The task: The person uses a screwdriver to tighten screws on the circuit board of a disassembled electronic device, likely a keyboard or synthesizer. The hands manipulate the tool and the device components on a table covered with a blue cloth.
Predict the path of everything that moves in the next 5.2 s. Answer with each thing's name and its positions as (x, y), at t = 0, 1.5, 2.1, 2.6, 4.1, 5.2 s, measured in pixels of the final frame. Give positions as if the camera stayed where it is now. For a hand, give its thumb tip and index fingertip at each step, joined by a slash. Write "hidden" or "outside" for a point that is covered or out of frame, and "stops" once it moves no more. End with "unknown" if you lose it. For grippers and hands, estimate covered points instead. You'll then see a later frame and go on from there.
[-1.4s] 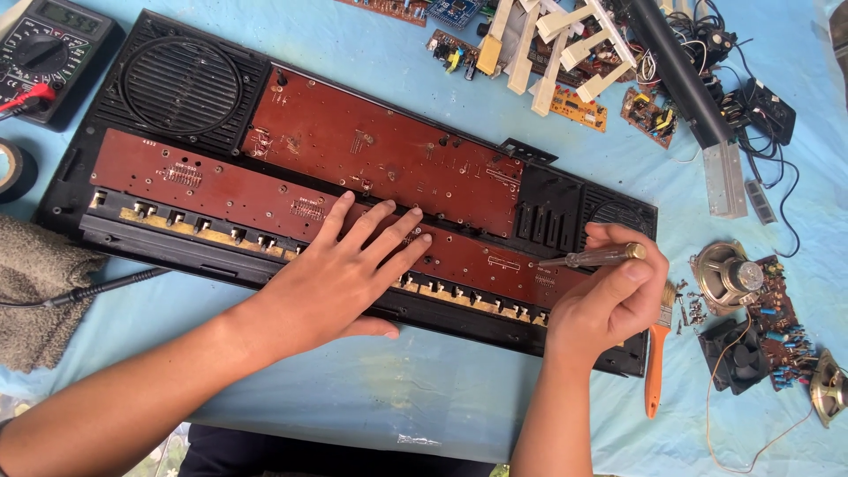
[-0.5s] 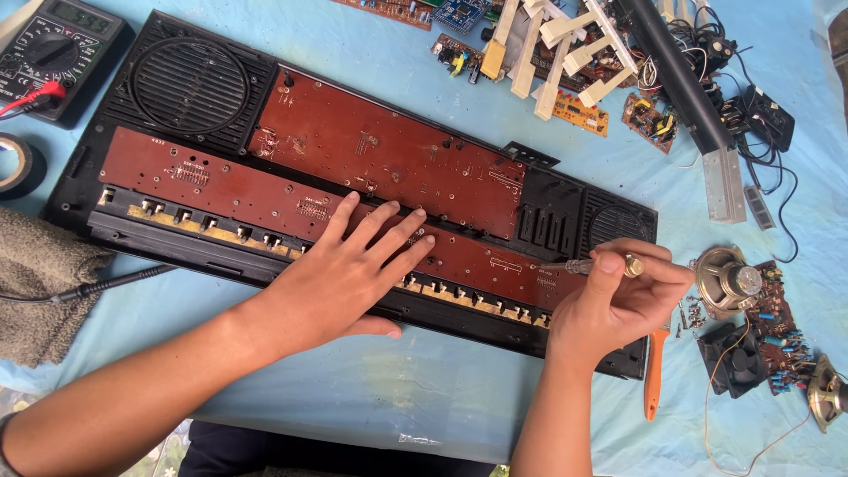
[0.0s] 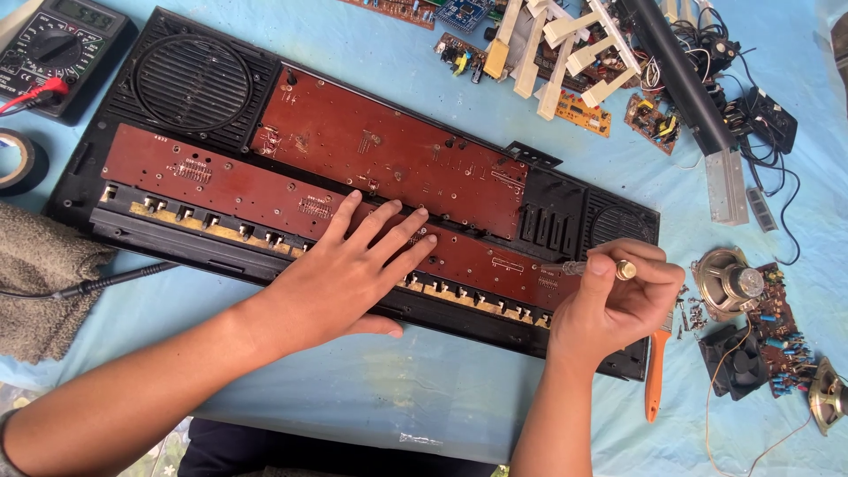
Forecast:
clear-handled tester screwdriver: (583, 268) (612, 269) (622, 281) (630, 286) (630, 283) (605, 272)
right hand: (604, 257)/(627, 274) (664, 284)/(617, 253) (667, 284)/(608, 282) (676, 297)/(614, 292) (674, 294)/(616, 286) (650, 281)/(638, 264)

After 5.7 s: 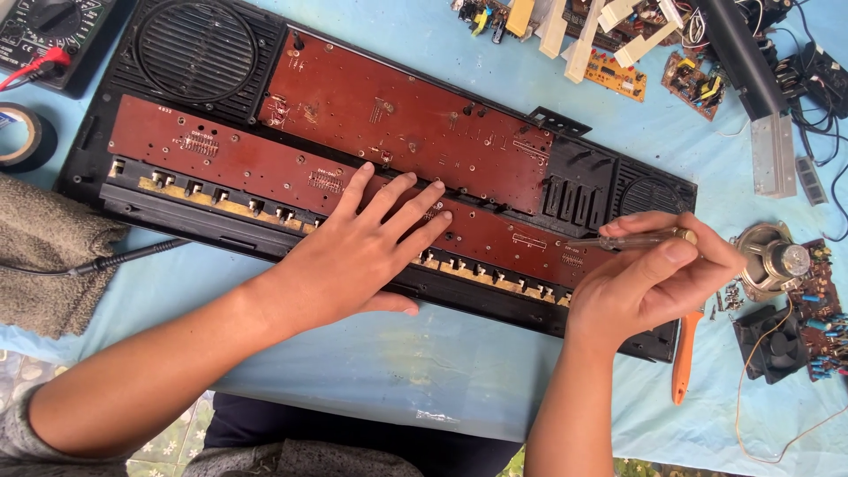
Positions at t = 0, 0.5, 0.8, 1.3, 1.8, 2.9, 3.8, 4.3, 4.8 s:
clear-handled tester screwdriver: (628, 241) (630, 236) (629, 237) (621, 240) (608, 235) (619, 245) (630, 247) (638, 239) (639, 238)
right hand: (685, 242)/(683, 229) (689, 243)/(676, 221) (681, 240)/(675, 221) (650, 232)/(670, 234) (634, 232)/(649, 206) (645, 217)/(680, 255) (691, 262)/(656, 225) (693, 238)/(707, 242) (706, 239)/(710, 232)

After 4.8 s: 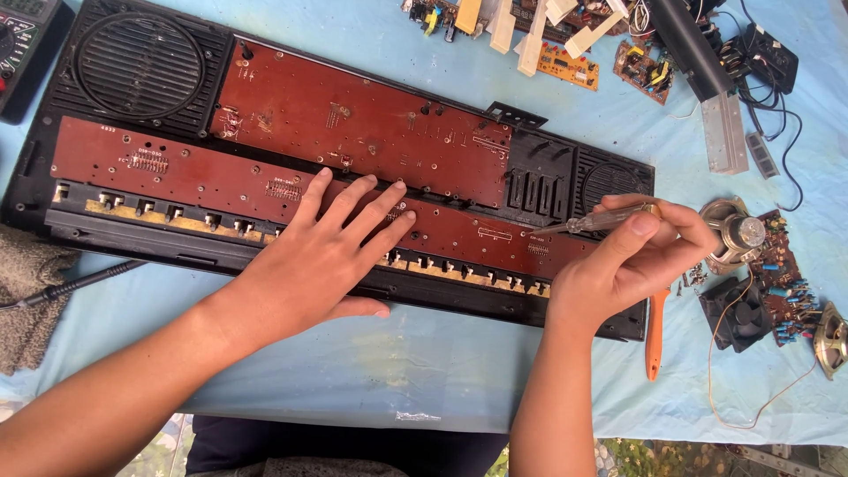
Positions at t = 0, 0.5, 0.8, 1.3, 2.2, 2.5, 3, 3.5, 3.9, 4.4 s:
clear-handled tester screwdriver: (592, 223) (589, 224) (586, 223) (597, 225) (682, 264) (624, 244) (477, 223) (537, 228) stops
left hand: (391, 312)/(409, 214) (390, 311)/(410, 214) (392, 311)/(412, 212) (382, 316)/(416, 215) (387, 317)/(421, 215) (393, 316)/(417, 202) (363, 306)/(368, 188) (392, 234)/(394, 214) (398, 227)/(390, 214) (400, 225)/(390, 215)
right hand: (652, 218)/(657, 212) (630, 220)/(637, 212) (631, 218)/(642, 215) (606, 211)/(628, 199) (754, 272)/(749, 261) (660, 247)/(677, 237) (503, 220)/(508, 211) (579, 227)/(624, 200) (572, 235)/(615, 210) (581, 233)/(622, 207)

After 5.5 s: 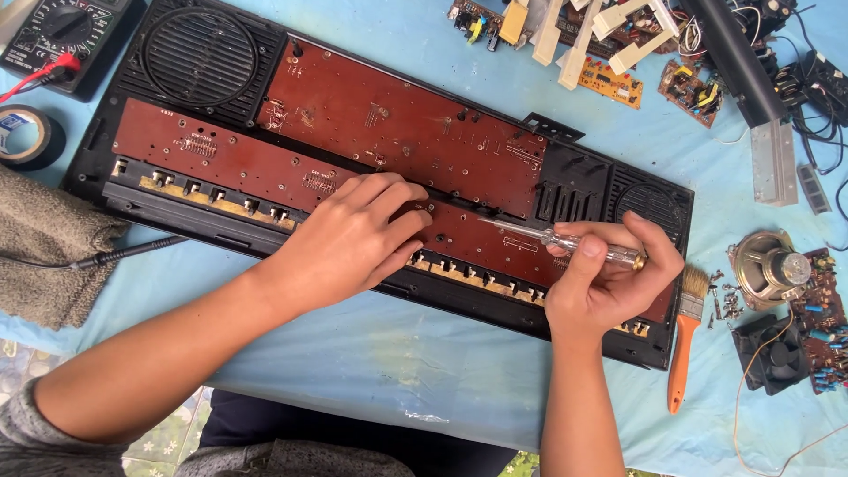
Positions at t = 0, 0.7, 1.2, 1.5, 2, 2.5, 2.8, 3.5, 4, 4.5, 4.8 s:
clear-handled tester screwdriver: (558, 240) (533, 237) (498, 240) (494, 241) (487, 244) stops
left hand: (416, 241)/(416, 227) (409, 247)/(409, 241) (428, 281)/(438, 189) (422, 303)/(435, 193) (404, 315)/(421, 188) stops
right hand: (599, 239)/(634, 221) (551, 231)/(573, 219) (498, 250)/(502, 229) (499, 250)/(495, 232) (484, 249)/(478, 232) (487, 254)/(476, 240) stops

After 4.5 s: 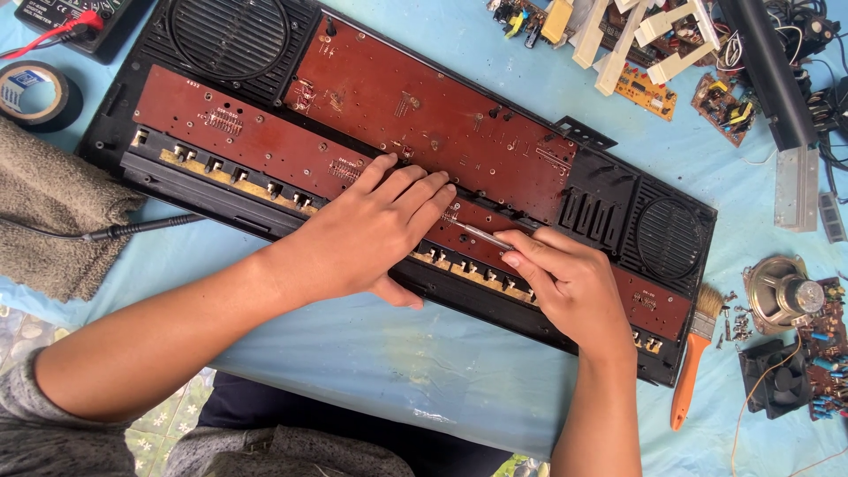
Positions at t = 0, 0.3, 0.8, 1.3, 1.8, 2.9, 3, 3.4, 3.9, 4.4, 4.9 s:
clear-handled tester screwdriver: (510, 248) (509, 248) (508, 247) (510, 247) (512, 249) (513, 250) (509, 251) (553, 238) (563, 239) stops
left hand: (420, 308)/(447, 189) (420, 309)/(447, 189) (418, 307)/(447, 190) (419, 308)/(446, 189) (419, 307)/(446, 190) (419, 309)/(448, 188) (420, 310)/(447, 189) (426, 298)/(439, 203) (437, 283)/(440, 209) (452, 318)/(442, 210) (446, 312)/(435, 197)
right hand: (514, 256)/(499, 235) (511, 258)/(502, 236) (511, 256)/(499, 238) (512, 255)/(497, 235) (511, 253)/(497, 237) (512, 257)/(503, 238) (506, 260)/(496, 240) (553, 247)/(552, 227) (565, 248)/(565, 228) stops

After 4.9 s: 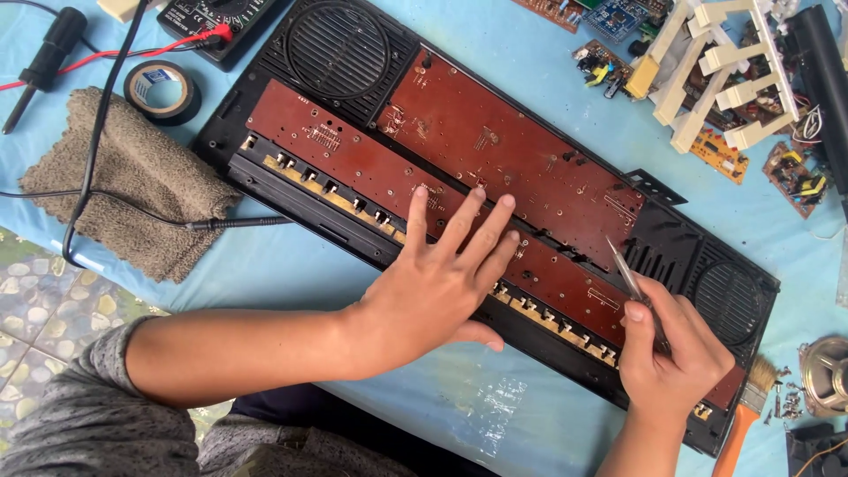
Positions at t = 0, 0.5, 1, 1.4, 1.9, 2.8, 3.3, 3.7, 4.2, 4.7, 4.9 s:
clear-handled tester screwdriver: (636, 291) (637, 292) (657, 293) (579, 283) (582, 283) (583, 284) (586, 276) (588, 275) (580, 279) stops
left hand: (502, 345)/(510, 232) (502, 365)/(524, 246) (489, 305)/(505, 203) (493, 309)/(505, 209) stops
right hand: (638, 301)/(639, 279) (640, 302)/(639, 281) (653, 304)/(657, 285) (585, 284)/(575, 273) (585, 276)/(573, 270) (590, 279)/(579, 275) (592, 275)/(581, 269) (591, 272)/(582, 266) (586, 272)/(576, 267) stops

